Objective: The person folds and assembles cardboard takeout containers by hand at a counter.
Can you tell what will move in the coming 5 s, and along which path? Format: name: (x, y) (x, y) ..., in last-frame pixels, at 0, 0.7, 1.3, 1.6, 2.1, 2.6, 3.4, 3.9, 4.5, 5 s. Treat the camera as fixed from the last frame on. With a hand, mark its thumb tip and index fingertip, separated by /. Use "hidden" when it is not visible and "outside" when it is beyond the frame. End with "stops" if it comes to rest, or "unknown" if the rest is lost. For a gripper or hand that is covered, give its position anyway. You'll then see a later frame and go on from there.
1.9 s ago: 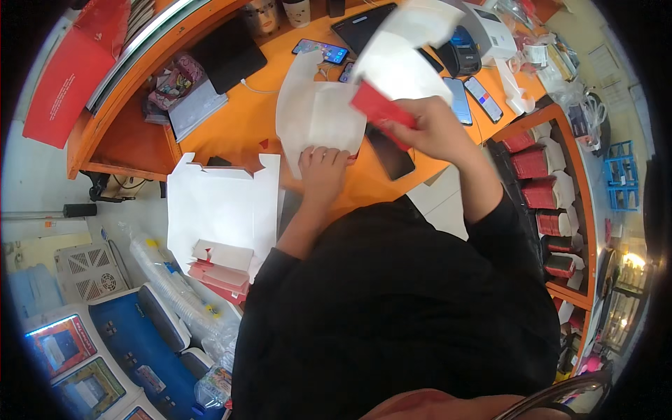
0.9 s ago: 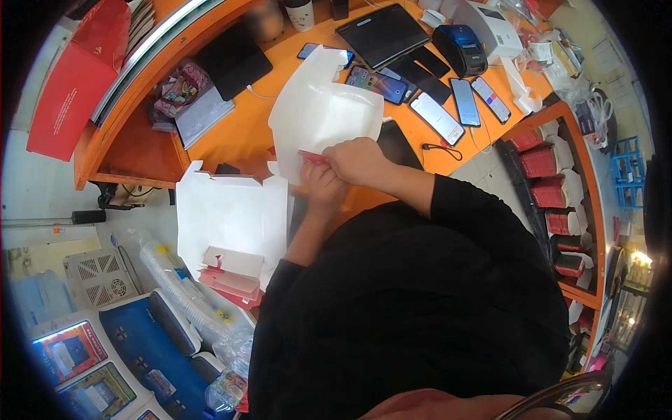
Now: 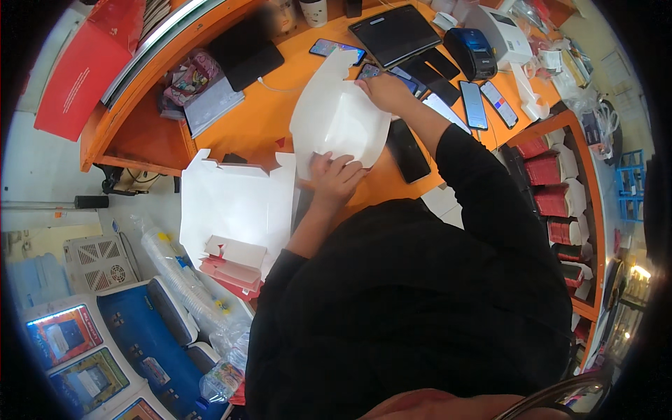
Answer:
red and cream cardboard takeout box: (344, 121) (319, 160) stops
red and cream cardboard takeout box: (237, 210) (237, 208) (209, 239) (194, 241) (185, 252) (205, 190) (243, 225) (261, 237) (305, 248) (293, 277)
left hand: (363, 173)/(362, 172) (242, 167)/(241, 175) (187, 233)/(187, 213) (239, 224)/(250, 205) (230, 238)/(227, 210) (271, 236)/(261, 212) (271, 224)/(265, 212) (266, 228)/(282, 217) (310, 239)/(331, 246) (310, 268)/(325, 264)
right hand: (357, 82)/(366, 89) (339, 125)/(328, 122) (294, 265)/(245, 244) (256, 222)/(222, 204) (255, 240)/(223, 220) (252, 162)/(239, 136) (280, 185)/(275, 179) (302, 204)/(292, 205) (336, 233)/(329, 234) (337, 266)/(327, 269)

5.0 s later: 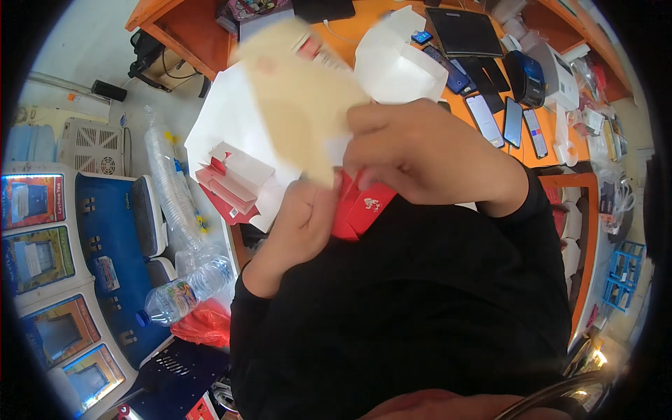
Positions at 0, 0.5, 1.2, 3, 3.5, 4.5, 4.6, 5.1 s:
red and cream cardboard takeout box: (331, 152) (294, 157) (258, 133) (236, 57) (265, 87) (282, 76) (279, 80) (289, 86)
left hand: (333, 178)/(346, 185) (326, 169)/(337, 154) (242, 116)/(238, 104) (259, 115)/(264, 84) (285, 111)/(275, 64) (341, 136)/(260, 74) (359, 137)/(274, 78) (361, 130)/(294, 82)
right hand: (367, 179)/(361, 172) (329, 128)/(303, 118) (329, 105)/(331, 42) (308, 93)/(300, 80) (309, 98)/(306, 95) (313, 88)/(318, 89) (310, 87)/(314, 88) (303, 90)/(287, 71)

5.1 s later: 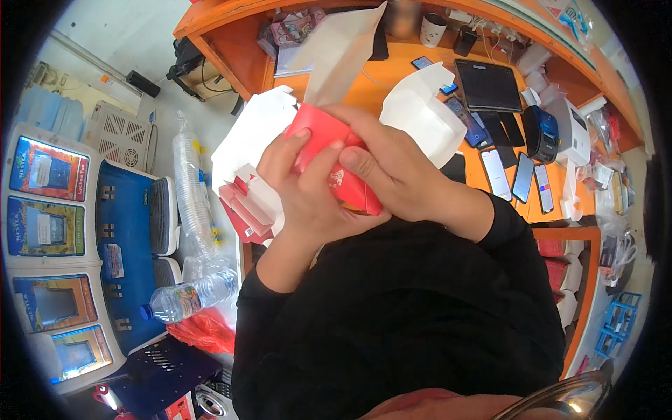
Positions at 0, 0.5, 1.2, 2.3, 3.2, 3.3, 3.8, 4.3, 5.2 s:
red and cream cardboard takeout box: (331, 147) (343, 129) (514, 109) (426, 119) stops
red and cream cardboard takeout box: (247, 142) (247, 142) (247, 142) (247, 142) (294, 144) (293, 145) (276, 140) (255, 134) (313, 115)
left hand: (381, 183)/(334, 140) (375, 174)/(301, 175) (423, 176)/(429, 159) (402, 178)/(404, 173) (311, 121)/(308, 129) (304, 127)/(305, 132) (242, 141)/(250, 126) (270, 149)/(285, 130) (316, 160)/(313, 143)
right hand: (339, 147)/(327, 123) (368, 164)/(362, 150) (516, 131)/(515, 115) (396, 159)/(403, 159) (405, 152)/(403, 137) (402, 154)/(400, 140) (332, 199)/(305, 164) (320, 170)/(296, 141) (372, 116)/(382, 108)

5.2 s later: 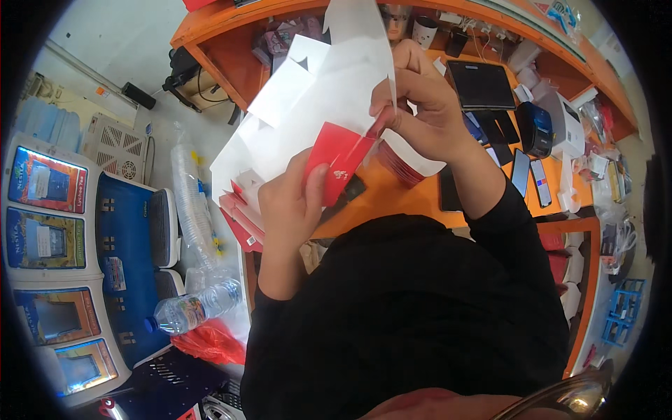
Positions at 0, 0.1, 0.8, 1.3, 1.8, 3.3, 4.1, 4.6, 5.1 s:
red and cream cardboard takeout box: (326, 115) (348, 113) (352, 144) (331, 134) (296, 165) (268, 170) (307, 107) (326, 84) (415, 73)
left hand: (318, 165)/(314, 149) (313, 165)/(310, 148) (335, 172)/(344, 167) (336, 169)/(337, 161) (223, 129)/(236, 111) (318, 156)/(320, 137) (312, 145)/(322, 110) (345, 139)/(351, 103) (425, 143)/(399, 86)
right hand: (373, 119)/(382, 111) (393, 126)/(404, 116) (371, 153)/(372, 153) (356, 151)/(374, 108) (363, 128)/(355, 84) (341, 163)/(333, 149) (361, 127)/(360, 126) (359, 134)/(368, 129) (415, 101)/(398, 97)

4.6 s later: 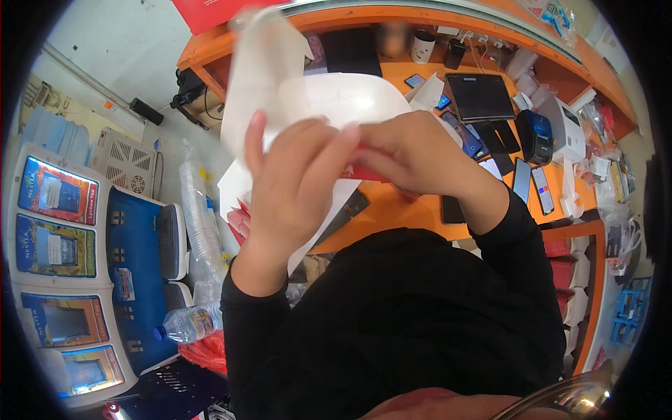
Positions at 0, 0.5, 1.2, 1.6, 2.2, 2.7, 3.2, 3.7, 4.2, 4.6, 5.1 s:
red and cream cardboard takeout box: (320, 115) (385, 107) (505, 126) (413, 118) (413, 128) (403, 130) (415, 126) (413, 127) (416, 136) (414, 139) (432, 127)
stack of nested red takeout boxes: (410, 194) (410, 194) (410, 194) (410, 194) (410, 194) (410, 194) (410, 194) (411, 181) (412, 173) (413, 169) (418, 159)
left hand: (343, 161)/(344, 130) (419, 160)/(388, 112) (424, 189)/(429, 170) (407, 190)/(406, 177) (401, 187)/(402, 185) (411, 193)/(412, 178) (395, 183)/(400, 177) (397, 184)/(402, 179) (402, 183)/(405, 176) (402, 201)/(400, 197) (326, 178)/(315, 176)
right hand: (356, 155)/(365, 150) (403, 126)/(390, 121) (516, 140)/(514, 122) (395, 161)/(398, 150) (408, 170)/(404, 160) (383, 174)/(384, 165) (399, 166)/(398, 161) (393, 168)/(395, 164) (383, 178)/(392, 170) (443, 122)/(451, 113) (465, 109)/(470, 101)

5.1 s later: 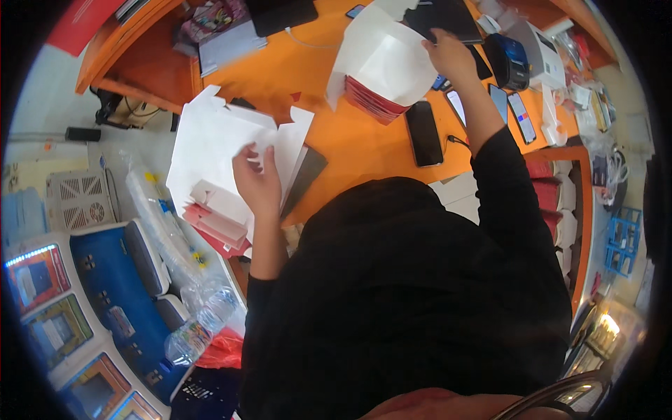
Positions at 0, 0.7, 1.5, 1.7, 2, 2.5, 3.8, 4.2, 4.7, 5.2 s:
red and cream cardboard takeout box: (233, 157) (233, 153) (196, 166) (201, 163) (214, 135) (279, 101) (234, 148) (154, 165) (209, 194) (191, 148)
stack of nested red takeout boxes: (375, 103) (342, 138) stops
left hand: (272, 148)/(259, 148) (227, 146)/(233, 142) (232, 169)/(227, 144) (258, 163)/(252, 137) (254, 165)/(255, 136) (260, 165)/(260, 152) (148, 164)/(157, 133) (141, 191)/(135, 161) (219, 155)/(204, 138) (255, 152)/(251, 136)
right hand: (424, 36)/(429, 27) (332, 141)/(314, 110) (282, 184)/(242, 177) (281, 177)/(247, 156) (285, 166)/(260, 130) (306, 110)/(303, 113) (311, 93)/(279, 37) (286, 115)/(268, 64) (270, 153)/(257, 149) (274, 159)/(248, 145)

